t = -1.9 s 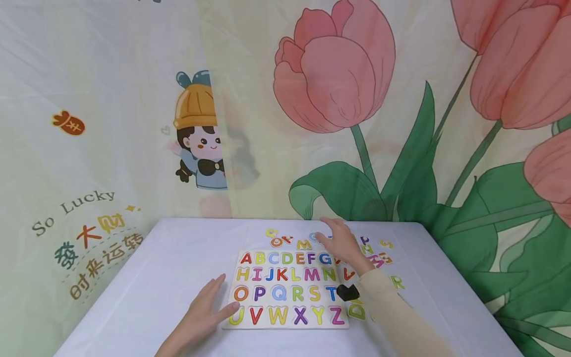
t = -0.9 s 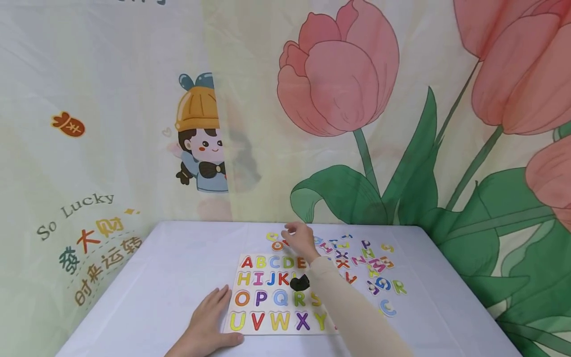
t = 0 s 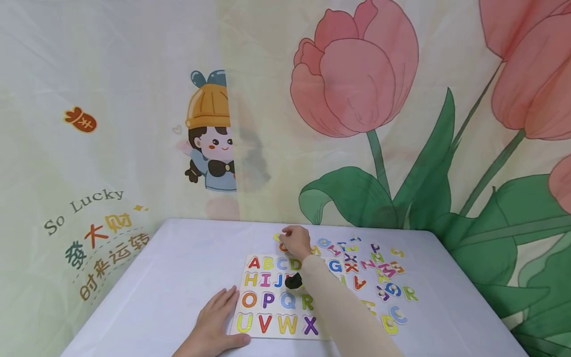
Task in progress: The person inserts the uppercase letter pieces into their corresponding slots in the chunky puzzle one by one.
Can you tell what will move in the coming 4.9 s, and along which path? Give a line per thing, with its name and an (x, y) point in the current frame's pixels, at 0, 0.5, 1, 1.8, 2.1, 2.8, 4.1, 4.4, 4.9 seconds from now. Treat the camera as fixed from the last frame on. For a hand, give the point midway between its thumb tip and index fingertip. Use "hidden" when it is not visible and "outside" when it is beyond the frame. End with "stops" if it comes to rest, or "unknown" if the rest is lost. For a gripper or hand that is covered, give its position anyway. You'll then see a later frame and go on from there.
yellow letter U piece: (278, 238) (277, 237) (273, 243) (274, 244) (273, 245) (271, 251) (252, 313) (248, 318) (245, 322)
right hand: (279, 235) (277, 237) (270, 243) (270, 243) (269, 243) (266, 249) (248, 313) (244, 317) (239, 321)

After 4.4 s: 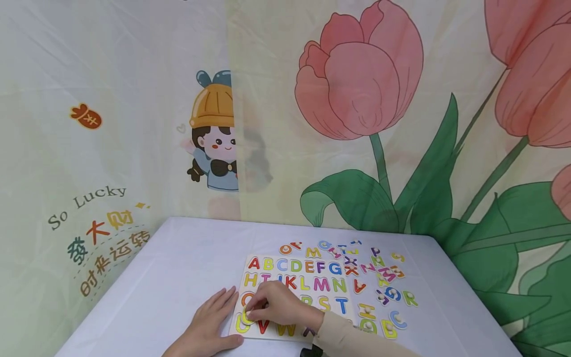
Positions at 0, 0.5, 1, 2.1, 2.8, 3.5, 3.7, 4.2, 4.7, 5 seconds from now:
orange letter O piece: (285, 249) (285, 249) (285, 249) (286, 249) (284, 250) (271, 264) (264, 276) (249, 297) stops
right hand: (243, 317) (237, 321) (236, 325) (282, 254) (282, 250) (269, 264) (261, 276) (247, 297) (243, 301) (244, 301)

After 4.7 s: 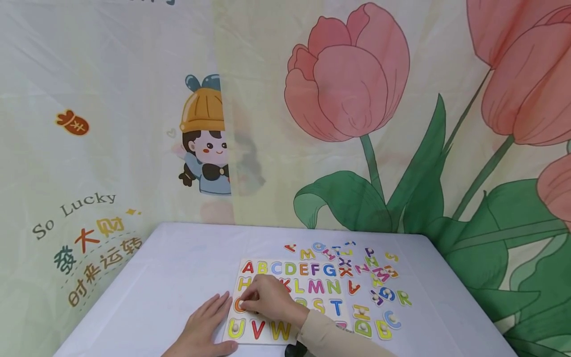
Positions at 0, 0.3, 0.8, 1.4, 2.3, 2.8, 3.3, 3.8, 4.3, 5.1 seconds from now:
red letter A piece: (290, 248) (290, 248) (290, 248) (290, 248) (290, 247) (289, 249) (285, 265) (274, 292) (261, 321) (257, 328)
right hand: (237, 306) (237, 306) (270, 260) (290, 247) (287, 247) (286, 248) (282, 266) (271, 293) (258, 318) (251, 327)

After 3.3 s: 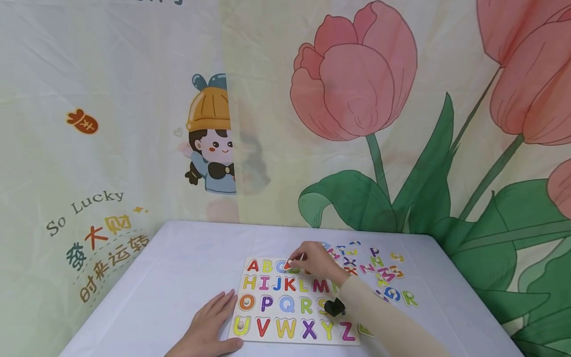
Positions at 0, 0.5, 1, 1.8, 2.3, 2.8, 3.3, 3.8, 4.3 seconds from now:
red letter A piece: (290, 264) (279, 290) (266, 318) (262, 326) stops
right hand: (287, 264) (276, 291) (263, 315) (257, 325) (256, 324) (284, 278) (310, 247) (312, 251) (309, 252)

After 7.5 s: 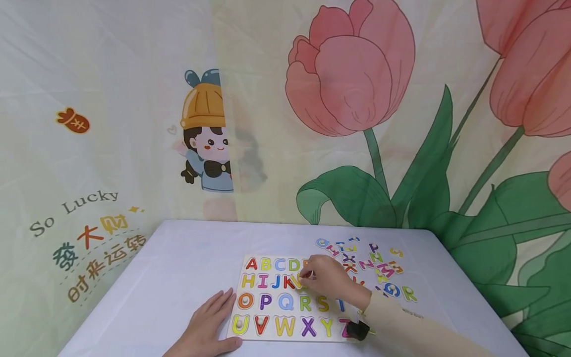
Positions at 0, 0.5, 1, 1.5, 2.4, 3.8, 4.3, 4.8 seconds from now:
yellow letter W piece: (301, 281) (289, 308) (283, 323) stops
light blue letter Q piece: (322, 242) (322, 242) (322, 242) (322, 242) (322, 242) (319, 242) (313, 261) (303, 280)
right hand: (297, 282) (287, 312) (281, 326) (278, 330) (309, 265) (317, 242) (310, 262) (295, 282)

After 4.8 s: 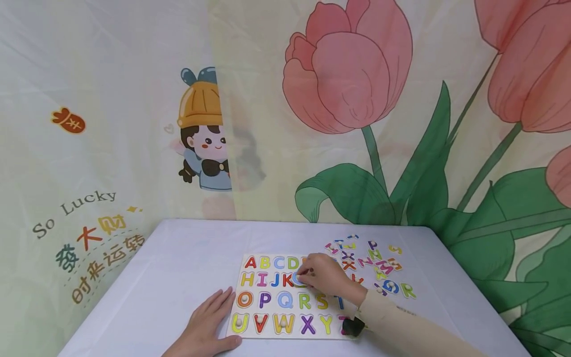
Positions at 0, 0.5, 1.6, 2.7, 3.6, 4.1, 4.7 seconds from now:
light blue letter Q piece: (302, 278) (287, 297) stops
right hand: (295, 280) (283, 297) (278, 302) (331, 246) (327, 248) (319, 249) (319, 247)

